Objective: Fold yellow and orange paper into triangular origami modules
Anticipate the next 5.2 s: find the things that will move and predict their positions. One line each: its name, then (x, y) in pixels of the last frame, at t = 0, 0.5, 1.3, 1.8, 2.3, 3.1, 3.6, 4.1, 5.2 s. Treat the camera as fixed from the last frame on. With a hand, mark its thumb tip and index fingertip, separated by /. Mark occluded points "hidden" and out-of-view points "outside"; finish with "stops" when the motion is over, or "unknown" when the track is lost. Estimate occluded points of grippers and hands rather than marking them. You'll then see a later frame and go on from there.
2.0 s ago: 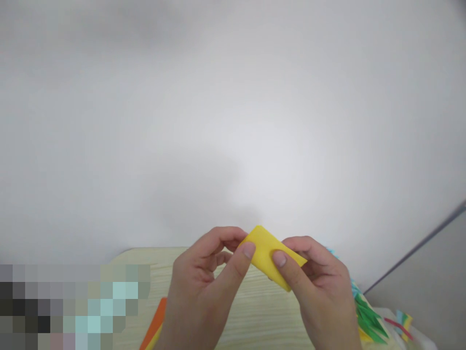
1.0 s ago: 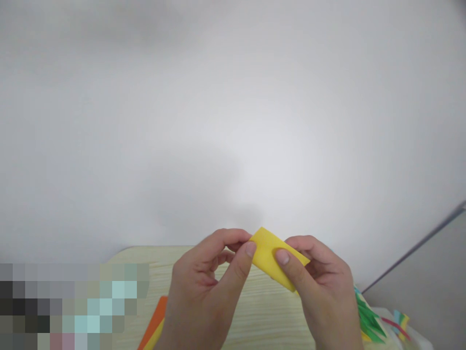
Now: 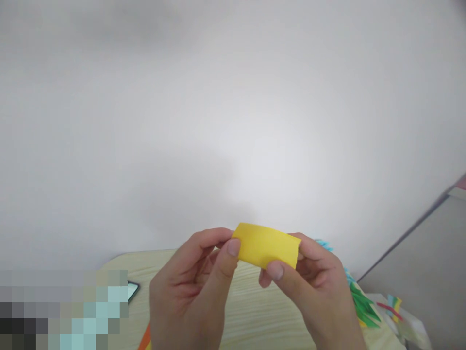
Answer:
folded yellow paper: (266, 247) (268, 249) (268, 248) (268, 248) (267, 246) (276, 273) (278, 275) (278, 275) (272, 276)
left hand: (238, 241)/(233, 238) (240, 250)/(235, 245) (242, 248)/(237, 243) (241, 249)/(236, 244) (242, 250)/(236, 247) (256, 262)/(259, 263) (258, 262)/(261, 264) (259, 260)/(262, 263) (253, 259)/(255, 265)
right hand: (266, 262)/(267, 255) (275, 247)/(271, 253) (274, 247)/(272, 249) (275, 248)/(272, 250) (272, 245)/(270, 252) (271, 252)/(271, 255) (270, 252)/(272, 254) (272, 253)/(272, 254) (269, 259)/(266, 268)

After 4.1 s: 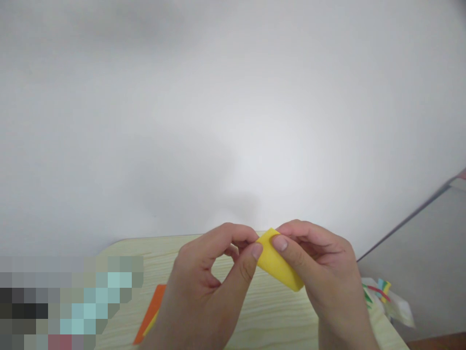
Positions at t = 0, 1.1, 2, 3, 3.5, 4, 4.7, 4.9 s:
folded yellow paper: (279, 260) (272, 261) (263, 246) (267, 236) (270, 231) (271, 227) (265, 225) (266, 227)
left hand: (259, 246)/(263, 249) (254, 244)/(255, 251) (258, 239)/(254, 255) (259, 241)/(251, 261) (263, 245)/(247, 268) (255, 245)/(251, 263) (243, 228)/(245, 228) (249, 230)/(249, 225)
right hand: (273, 239)/(273, 240) (269, 244)/(266, 253) (268, 238)/(265, 243) (276, 227)/(273, 232) (279, 223)/(276, 226) (278, 221)/(275, 226) (271, 231)/(272, 231) (269, 232)/(269, 228)

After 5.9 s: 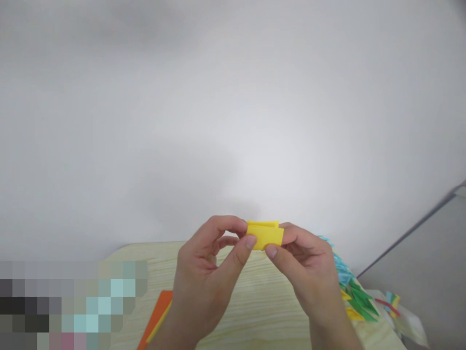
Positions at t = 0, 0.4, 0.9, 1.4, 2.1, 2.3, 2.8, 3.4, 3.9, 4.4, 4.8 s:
folded yellow paper: (264, 235) (263, 240) (266, 237) (263, 249) (266, 247) (267, 249) (268, 256) (265, 253) (267, 242) (264, 237) (261, 239)
left hand: (252, 237)/(247, 230) (252, 239)/(246, 233) (255, 238)/(252, 239) (255, 250)/(257, 257) (255, 246)/(257, 255) (256, 248)/(260, 256) (255, 249)/(257, 260) (257, 247)/(252, 266) (257, 250)/(255, 268) (253, 242)/(249, 261) (250, 235)/(252, 232)
right hand: (267, 248)/(270, 252) (268, 241)/(270, 226) (271, 238)/(271, 240) (269, 241)/(266, 243) (269, 242)/(268, 242) (270, 242)/(269, 243) (271, 244)/(273, 245) (272, 238)/(272, 244) (276, 230)/(277, 233) (270, 239)/(268, 235) (268, 242)/(265, 245)

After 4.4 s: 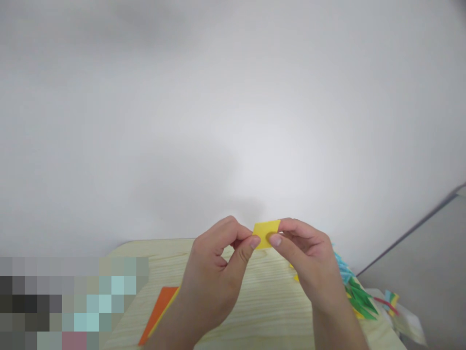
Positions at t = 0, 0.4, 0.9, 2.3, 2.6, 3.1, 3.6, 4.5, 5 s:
folded yellow paper: (266, 233) (263, 235) (264, 235) outside outside outside outside outside outside
left hand: (255, 238)/(251, 256) (252, 231)/(254, 228) (252, 234)/(254, 236) outside/(243, 346) outside outside outside outside outside
right hand: (271, 235)/(270, 231) (270, 238)/(267, 241) (267, 240)/(262, 226) outside outside outside outside outside outside

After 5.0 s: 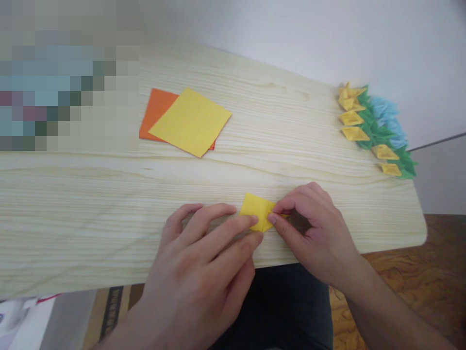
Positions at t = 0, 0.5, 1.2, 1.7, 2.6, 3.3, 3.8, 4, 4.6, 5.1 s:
folded yellow paper: (258, 213) (260, 213) (264, 217) (268, 224) (268, 224) (268, 241) (271, 248) (273, 246) (278, 236) (275, 231)
left hand: (250, 248)/(268, 239) (254, 250)/(272, 238) (257, 256)/(278, 247) (261, 264)/(279, 254) (263, 267)/(278, 253) (274, 291)/(287, 270) (242, 285)/(270, 268) (255, 279)/(270, 271) (270, 252)/(268, 251) (265, 238)/(262, 240)
right hand: (275, 216)/(277, 219) (277, 215)/(279, 220) (283, 218)/(282, 214) (289, 226)/(282, 227) (286, 224)/(287, 214) (287, 242)/(285, 241) (283, 252)/(282, 244) (284, 251)/(278, 248) (282, 251)/(277, 250) (279, 249)/(277, 248)

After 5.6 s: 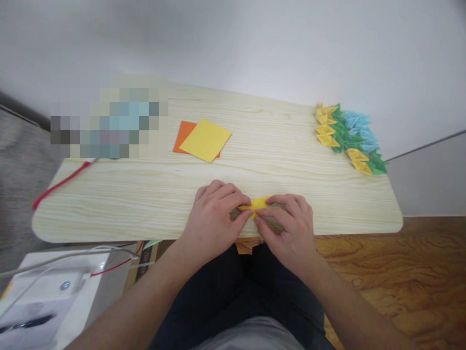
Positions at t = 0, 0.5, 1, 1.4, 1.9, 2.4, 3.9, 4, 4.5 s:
folded yellow paper: (256, 206) (255, 206) (255, 206) (255, 205) (253, 207) (251, 208) (308, 167) hidden hidden
left hand: (250, 209)/(249, 208) (248, 211)/(251, 209) (248, 211)/(250, 209) (248, 211)/(250, 209) (244, 210)/(246, 209) (239, 216)/(244, 218) unknown
right hand: (261, 217)/(258, 216) (258, 218)/(258, 215) (261, 215)/(258, 213) (259, 216)/(259, 214) (259, 217)/(251, 208) (260, 219)/(252, 211) (333, 142)/(323, 103) unknown

